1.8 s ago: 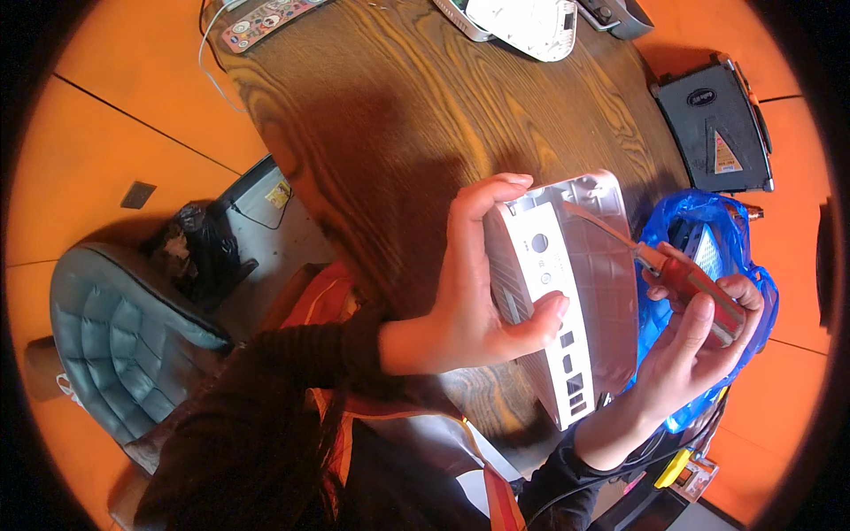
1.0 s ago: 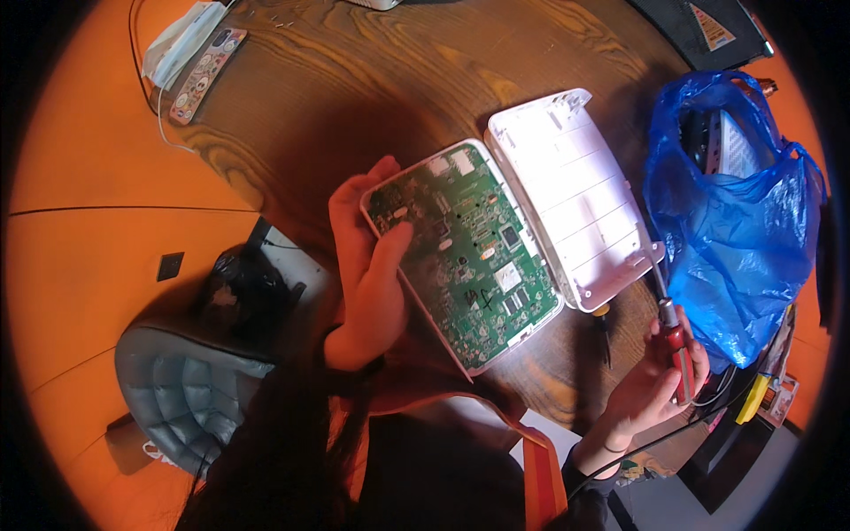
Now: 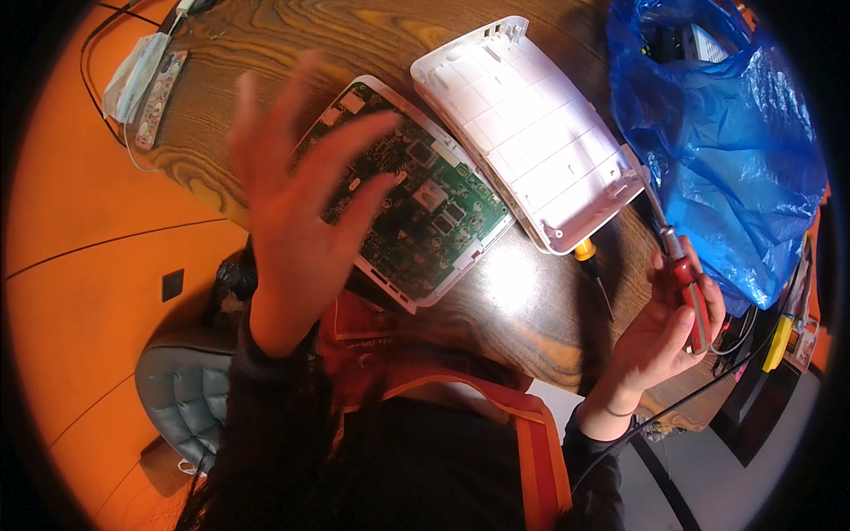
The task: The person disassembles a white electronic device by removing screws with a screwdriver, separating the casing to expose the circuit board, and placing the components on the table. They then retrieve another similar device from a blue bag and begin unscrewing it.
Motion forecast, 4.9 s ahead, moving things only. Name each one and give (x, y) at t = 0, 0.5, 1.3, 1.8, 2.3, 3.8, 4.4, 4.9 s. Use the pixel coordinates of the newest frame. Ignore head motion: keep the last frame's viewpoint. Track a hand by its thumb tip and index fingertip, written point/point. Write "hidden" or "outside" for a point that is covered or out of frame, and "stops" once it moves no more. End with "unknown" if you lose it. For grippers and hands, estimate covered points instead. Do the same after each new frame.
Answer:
white top cover with logo: (527, 135) (533, 132) outside outside (419, 18) (410, 9) stops
white vented bottom casing with port panel: (405, 196) (405, 196) (405, 196) (405, 196) (405, 196) (436, 97) (440, 106) (412, 114)
red-handled screwdriver: (676, 255) (676, 266) (688, 262) (690, 259) (693, 261) (681, 260) (676, 255) (667, 256)
left hand: (361, 174)/(367, 102) (500, 192)/(501, 188) (288, 3)/outside outside (406, 46)/(410, 17) (338, 220)/(329, 178) (301, 111)/(363, 75) (314, 114)/(353, 84)
right hand: (691, 313)/(703, 270) (691, 321)/(706, 280) (705, 317)/(713, 278) (710, 318)/(717, 280) (713, 334)/(725, 286) (707, 329)/(712, 280) (702, 310)/(705, 269) (695, 312)/(698, 269)

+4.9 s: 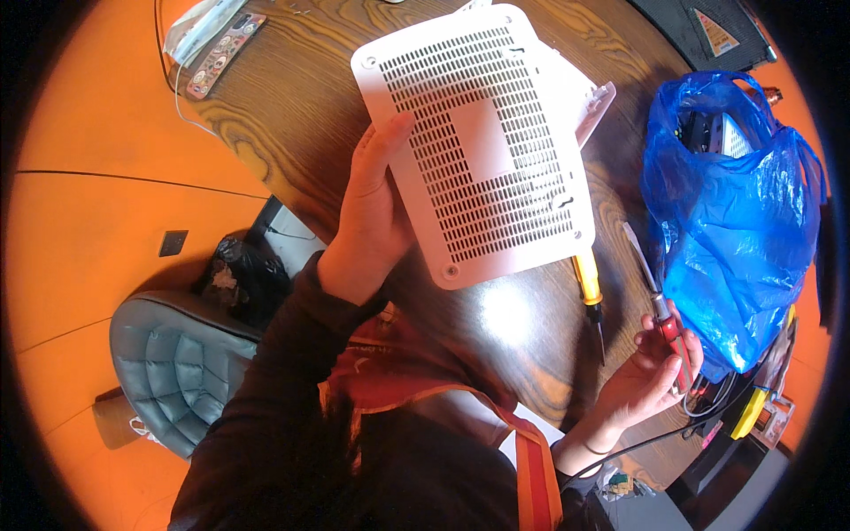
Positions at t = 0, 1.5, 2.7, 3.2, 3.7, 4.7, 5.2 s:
white vented bottom casing with port panel: (475, 143) (455, 122) (524, 214) (539, 225) (533, 234) (514, 214) (520, 207)
green circuit board: hidden hidden hidden hidden hidden (459, 242) (482, 236)
red-handled screwdriver: (661, 312) (648, 293) hidden hidden hidden (630, 256) (630, 256)
left hand: (398, 117)/(432, 101) (398, 110)/(414, 95) (488, 184)/(506, 160) (433, 125)/(511, 148) (424, 147)/(508, 172) (428, 159)/(492, 150) (449, 187)/(502, 161)
right hand: (679, 362)/(686, 328) (646, 329)/(673, 312) (592, 292)/(608, 263) (594, 289)/(599, 264) (610, 285)/(606, 262) (515, 397)/(574, 325) (521, 348)/(592, 321)

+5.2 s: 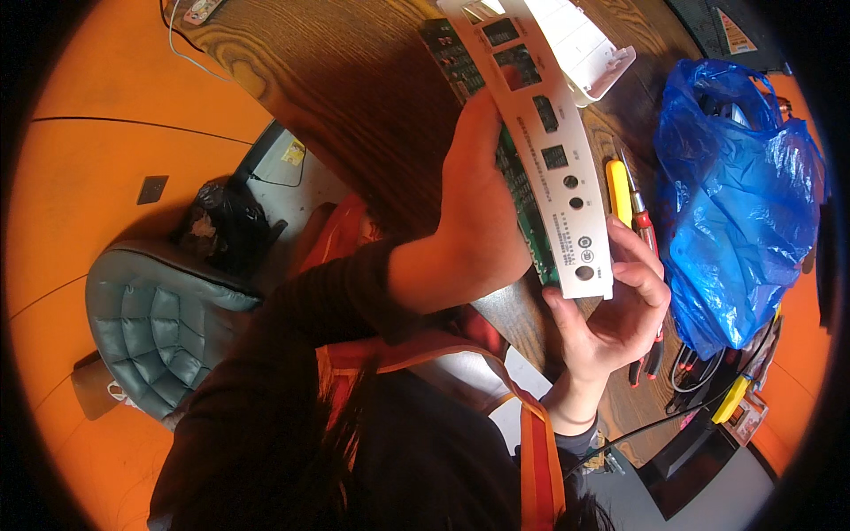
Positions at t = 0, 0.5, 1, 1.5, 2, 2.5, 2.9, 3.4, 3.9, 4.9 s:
white vented bottom casing with port panel: (545, 139) (596, 130) (629, 126) (635, 129) (592, 138) (558, 147) (511, 150) (439, 144) (442, 127) (451, 139)
green circuit board: (507, 159) (503, 140) (531, 150) (471, 152) (359, 72) (379, 52) (400, 33) stops
yellow-handled screwdriver: (619, 199) (619, 199) (619, 199) (619, 199) (619, 199) (619, 199) (619, 199) (619, 199) (626, 232) (645, 237)
left hand: (476, 104)/(533, 87) (487, 104)/(547, 93) (544, 87)/(578, 81) (406, 66)/(482, 50) (296, 23)/(330, 14) (345, 22)/(321, 10) (289, 28)/(274, 14) (430, 212)/(432, 152) (461, 216)/(460, 142) (458, 228)/(461, 151)
right hand: (537, 291)/(613, 267) (617, 270)/(672, 238) (687, 272)/(688, 230) (691, 267)/(676, 224) (683, 265)/(663, 218) (668, 255)/(648, 217) (640, 251)/(619, 212) (623, 245)/(644, 227) (614, 253)/(640, 217) (634, 257)/(664, 221)

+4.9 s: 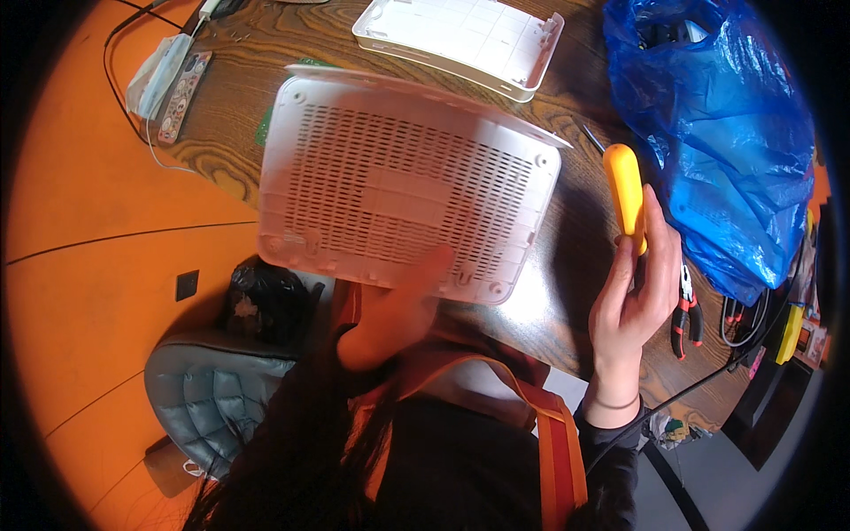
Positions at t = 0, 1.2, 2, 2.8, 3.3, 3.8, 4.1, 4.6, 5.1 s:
white vented bottom casing with port panel: (405, 189) (331, 184) (315, 174) (334, 197) (525, 228) (361, 311) (399, 329) (458, 276) (468, 236)
green circuit board: (272, 113) (272, 113) (272, 113) (272, 113) (272, 113) (272, 113) (304, 135) (283, 126) (285, 126)
yellow-handled screwdriver: (630, 212) (557, 224) stops
left hand: (438, 267)/(417, 196) (358, 234)/(324, 177) (344, 210)/(327, 174) (341, 224)/(333, 179) (295, 305)/(312, 188) (293, 131)/(257, 101) (339, 178)/(324, 94) (306, 153)/(297, 119) (229, 130)/(284, 101)
right hand: (629, 235)/(645, 187) (549, 149)/(545, 140) unknown

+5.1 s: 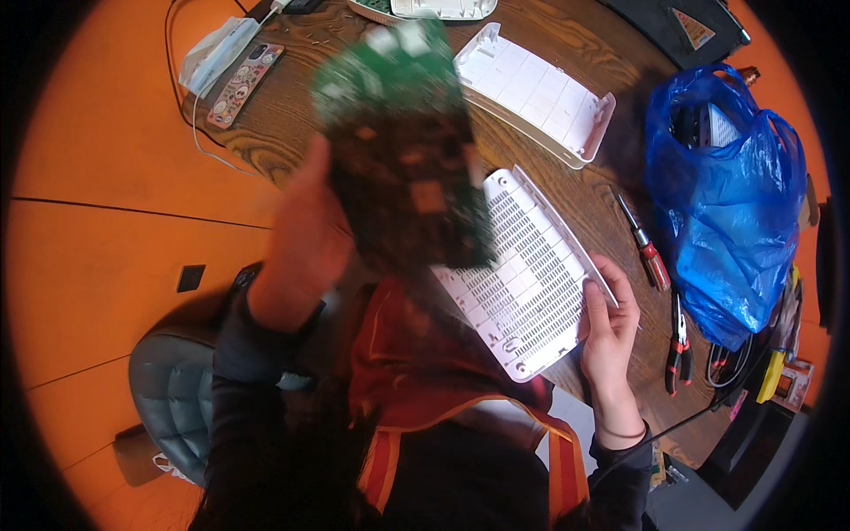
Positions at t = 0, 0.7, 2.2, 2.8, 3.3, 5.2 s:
white top cover with logo: (535, 96) (535, 96) (535, 96) (521, 106) (533, 110) outside
white vented bottom casing with port panel: (525, 276) (533, 266) (555, 87) (541, 97) (561, 104) outside
green circuit board: (401, 149) (520, 253) (518, 84) (520, 91) (536, 91) outside
opened white device with board and loose lid: (432, 8) (432, 8) (432, 8) (432, 8) (432, 8) (451, 3)
left hand: (319, 133)/(377, 121) (468, 247)/(462, 272) (490, 142)/(484, 106) (541, 158)/(509, 108) (536, 128)/(497, 111) (451, 31)/outside
right hand: (589, 286)/(587, 261) (601, 299)/(603, 260) (605, 191)/(630, 145) (585, 171)/(619, 108) (594, 170)/(632, 116) (525, 343)/(518, 303)

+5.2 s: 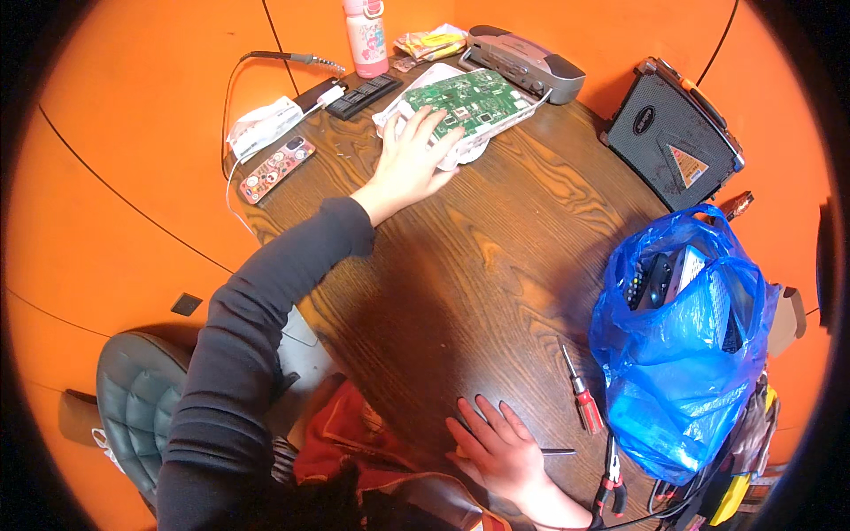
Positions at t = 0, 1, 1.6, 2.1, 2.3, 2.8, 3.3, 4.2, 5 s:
white top cover with logo: (445, 126) (421, 102) (423, 89) (428, 88) (428, 88) (428, 88) (428, 88) hidden hidden
white vented bottom casing with port panel: (462, 117) (447, 86) (447, 75) (462, 80) (462, 80) (462, 80) (462, 80) hidden hidden
green circuit board: (462, 104) (443, 75) (440, 66) (456, 69) (456, 69) (456, 69) (456, 69) hidden hidden
yellow-handled screwdriver: (525, 451) (525, 451) (525, 451) (525, 451) (525, 451) (525, 451) (525, 451) (555, 475) (638, 448)
white rounded vented device: (691, 269) (691, 269) (691, 269) (691, 269) (691, 269) (691, 269) (702, 305) (520, 266) (470, 384)
opened white device with board and loose lid: (458, 143) (457, 114) (459, 101) (459, 111) (459, 111) (459, 111) (459, 111) hidden hidden
left hand: (454, 170)/(463, 127) (443, 139)/(437, 99) (442, 121)/(433, 82) (658, 310)/(686, 245) (599, 436)/(601, 434) (659, 322)/(664, 316) (705, 311)/(703, 318) (476, 279)/(500, 263) (439, 471)/(457, 460)
right hand: (453, 457)/(453, 422) (458, 453)/(457, 422) (456, 452)/(456, 422) (448, 443)/(451, 417) (446, 441)/(448, 412) (440, 445)/(443, 414) (435, 442)/(440, 414) (466, 453)/(452, 416) (664, 451)/(698, 420)

